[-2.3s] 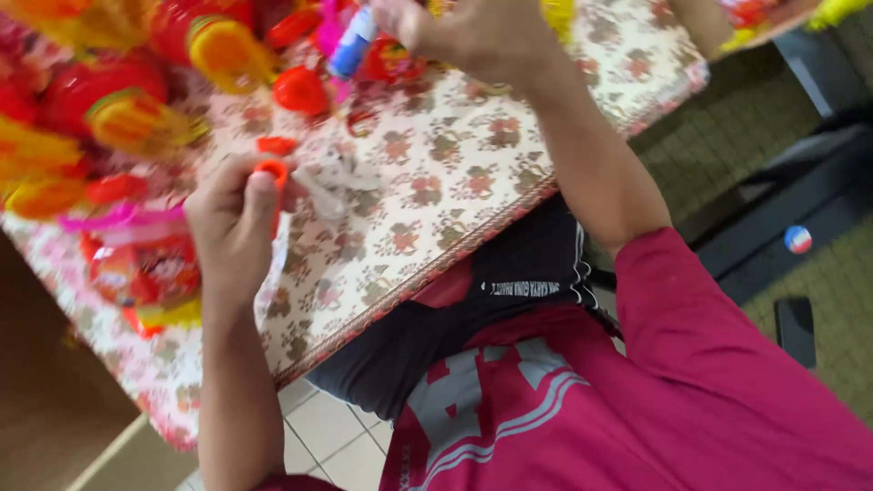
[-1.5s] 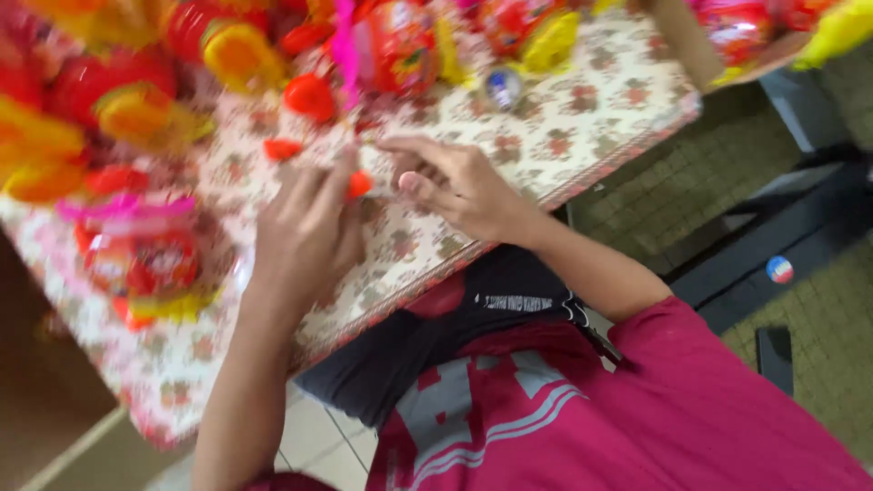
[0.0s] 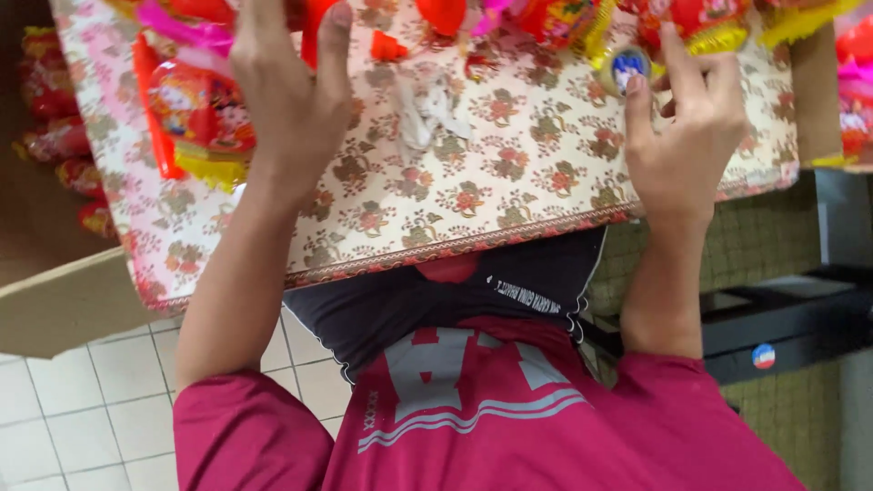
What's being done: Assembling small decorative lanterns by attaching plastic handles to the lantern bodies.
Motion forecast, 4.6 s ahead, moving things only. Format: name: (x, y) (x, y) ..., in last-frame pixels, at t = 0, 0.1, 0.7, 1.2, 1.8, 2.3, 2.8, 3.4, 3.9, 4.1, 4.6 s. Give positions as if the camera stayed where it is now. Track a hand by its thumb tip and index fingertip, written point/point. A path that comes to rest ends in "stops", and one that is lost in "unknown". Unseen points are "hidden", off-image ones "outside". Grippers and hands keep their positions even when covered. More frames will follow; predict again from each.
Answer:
red plastic lantern handle: (316, 27) (304, 28) (344, 33) (399, 64) (400, 80) (399, 113) (387, 128) (391, 91) (373, 115) (391, 92) (377, 124)
small red handle cap: (387, 48) (387, 48) (381, 11) (433, 52) (425, 75) (418, 107) (411, 118) (419, 85) (410, 97) (418, 87) (409, 110)
left hand: outside (325, 1)/outside (358, 28)/(357, 29) (420, 70)/(414, 47) (408, 80)/(411, 72) (398, 100)/(394, 128) (390, 97)/(411, 118) (401, 91)/(412, 88) (391, 80)/(386, 130) (405, 94)/(398, 112) (378, 94)/(399, 131)
right hand: (640, 67)/(670, 26) (586, 56)/(582, 23) (361, 36)/(380, 9) (433, 67)/(432, 44) (419, 86)/(419, 71) (413, 112)/(420, 124) (412, 127)/(421, 136) (408, 105)/(404, 73) (402, 88)/(399, 85) (410, 92)/(408, 76) (413, 101)/(396, 102)

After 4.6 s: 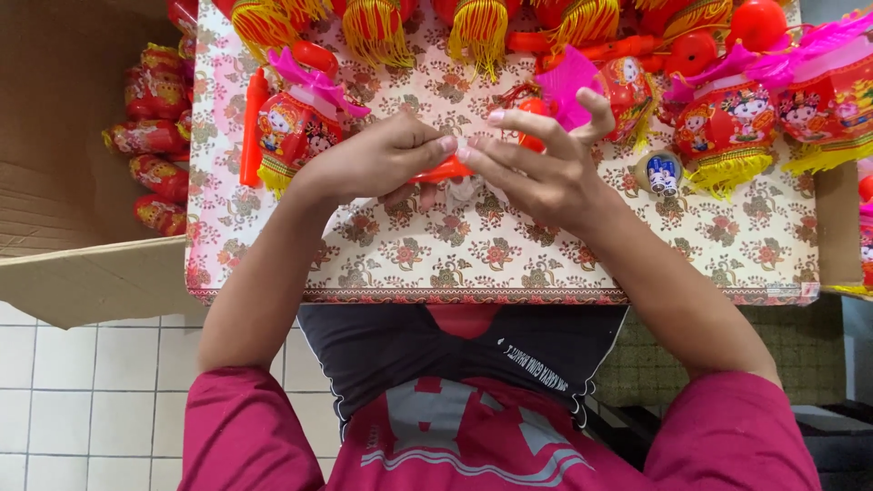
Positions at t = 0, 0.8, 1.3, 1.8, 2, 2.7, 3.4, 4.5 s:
red plastic lantern handle: (436, 170) (437, 148) (452, 156) (438, 150) (442, 142) (446, 128) (454, 123) (469, 142)
small red handle cap: (465, 165) (478, 150) (476, 153) (476, 152) (483, 142) (497, 126) (503, 123) (508, 137)
left hand: (443, 147)/(452, 181) (459, 164)/(459, 148) (459, 142)/(426, 171) (462, 179)/(454, 141) (476, 161)/(421, 151) (463, 137)/(452, 119) (467, 134)/(457, 105) (495, 161)/(472, 122)
right hand: (472, 158)/(458, 156) (465, 165)/(465, 136) (470, 154)/(471, 145) (465, 164)/(470, 140) (472, 150)/(480, 129) (490, 135)/(495, 110) (491, 132)/(500, 108) (494, 135)/(500, 125)

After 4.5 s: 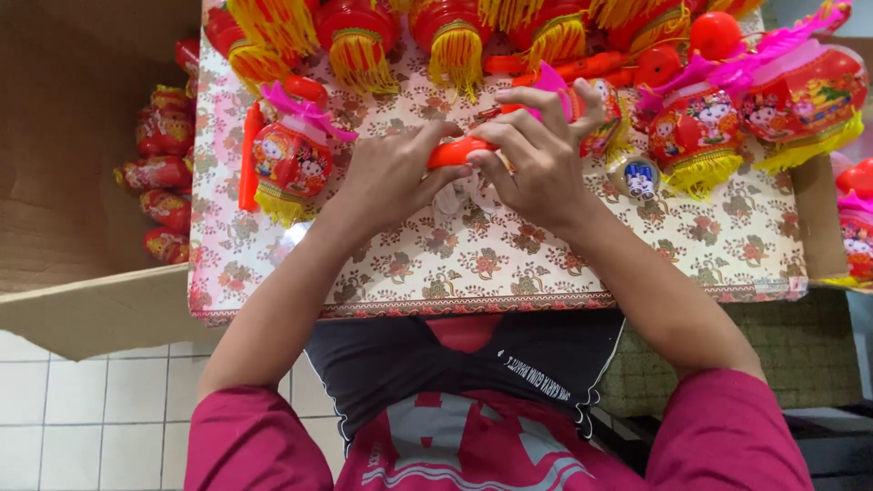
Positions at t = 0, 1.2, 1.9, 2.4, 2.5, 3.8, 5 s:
red lantern with pink roof and yellow fringe: (597, 116) (505, 118) (400, 104) (424, 108) (430, 109) (454, 114) (463, 108)
red plastic lantern handle: (447, 154) (404, 126) (372, 99) (351, 81) (357, 83) (406, 140) (423, 152)
crumpled white tissue: (464, 195) (464, 195) (429, 198) (485, 158) (499, 137) (441, 171) (462, 154)
left hand: (473, 171)/(451, 137) (446, 148)/(434, 108) (332, 99)/(331, 126) (357, 96)/(368, 60) (367, 102)/(371, 56) (434, 136)/(437, 117) (431, 128)/(443, 122)
right hand: (467, 146)/(474, 137) (537, 95)/(537, 92) (430, 212)/(424, 177) (466, 140)/(487, 148) (492, 114)/(505, 123) (454, 193)/(464, 129) (462, 176)/(469, 110)

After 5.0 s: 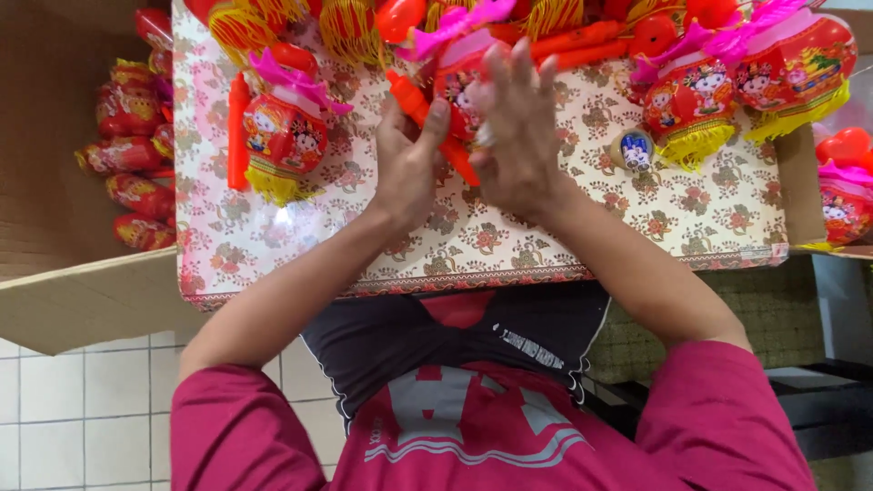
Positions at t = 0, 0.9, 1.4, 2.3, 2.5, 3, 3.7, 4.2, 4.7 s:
red lantern with pink roof and yellow fringe: (471, 79) (469, 83) (482, 87) (485, 98) (467, 79) (474, 114) (478, 100) (486, 104) (473, 97)
red plastic lantern handle: (431, 125) (439, 136) (447, 132) (437, 138) (422, 124) (444, 151) (433, 141) (443, 150) (443, 140)
crumpled white tissue: (484, 123) (492, 69) (494, 98) (523, 84) (509, 72) (492, 110) (524, 75) (530, 78) (493, 89)
left hand: (441, 100)/(449, 95) (439, 103)/(445, 107) (450, 105)/(468, 96) (458, 121)/(470, 81) (426, 93)/(448, 65) (469, 128)/(479, 85) (449, 111)/(473, 78) (447, 106)/(481, 84) (473, 116)/(481, 90)
right hand: (474, 149)/(483, 79) (491, 119)/(477, 73) (492, 122)/(493, 59) (527, 127)/(521, 58) (517, 137)/(516, 73) (502, 142)/(489, 95) (536, 108)/(521, 52) (544, 102)/(521, 48) (513, 127)/(508, 81)

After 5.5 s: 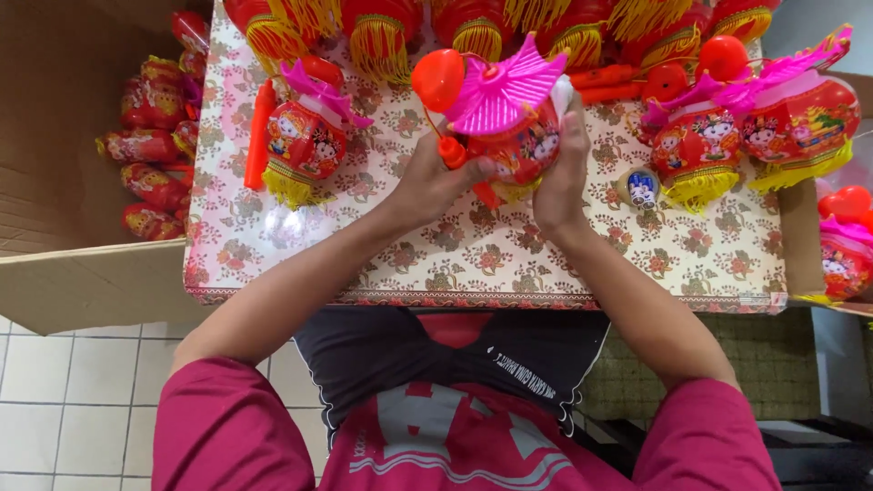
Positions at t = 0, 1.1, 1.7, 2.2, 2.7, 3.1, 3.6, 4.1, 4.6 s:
red lantern with pink roof and yellow fringe: (516, 130) (537, 143) (527, 103) (504, 96) (489, 102) (479, 96) (483, 86) (496, 104) (491, 102)
red plastic lantern handle: (467, 169) (458, 178) (446, 152) (437, 134) (445, 139) (445, 134) (443, 136) (442, 154) (439, 149)
crumpled white tissue: (562, 93) hidden (633, 78) (548, 109) (555, 123) (554, 96) (554, 107) (579, 108) (566, 98)
left hand: (499, 164)/(507, 133) (492, 181)/(499, 150) (492, 155)/(475, 86) (488, 148)/(457, 71) (493, 149)/(455, 74) (493, 139)/(449, 66) (492, 135)/(447, 69) (470, 134)/(465, 90) (485, 138)/(465, 89)
right hand: (566, 110)/(534, 89) (596, 125)/(561, 122) (664, 67)/(688, 52) (546, 114)/(550, 101) (523, 127)/(539, 120) (534, 113)/(544, 108) (518, 133)/(532, 123) (605, 99)/(613, 92) (570, 121)/(567, 81)

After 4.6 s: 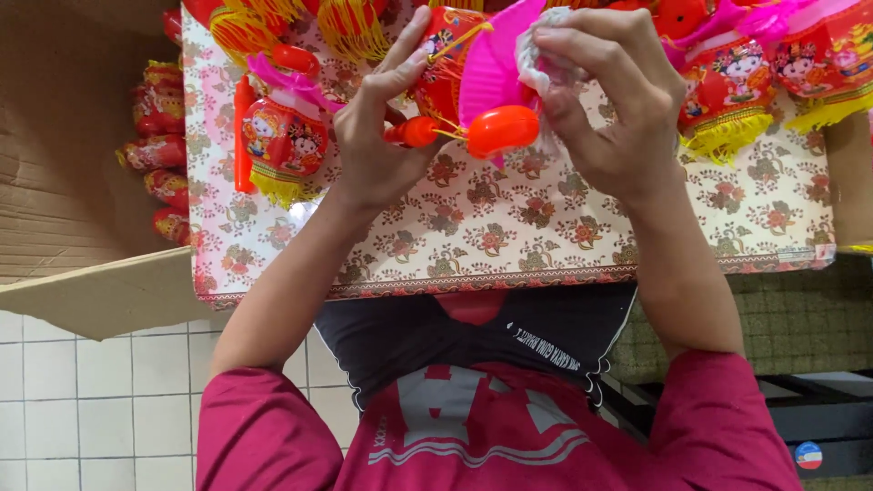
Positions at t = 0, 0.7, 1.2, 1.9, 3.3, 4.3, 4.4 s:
red lantern with pink roof and yellow fringe: (464, 71) (492, 111) (500, 117) (486, 121) (845, 128) outside outside
red plastic lantern handle: (413, 132) (439, 155) (451, 159) (438, 158) (703, 140) outside outside
crumpled white tissue: (543, 57) (565, 53) (584, 43) (536, 89) (529, 75) stops
left hand: (465, 112)/(428, 62) (464, 124)/(466, 91) (472, 125)/(482, 101) (476, 166)/(472, 105) (755, 85)/(741, 63) outside outside
right hand: (549, 85)/(544, 36) (570, 57)/(563, 54) (589, 39)/(594, 47) (516, 100)/(532, 78) (862, 190)/outside outside outside

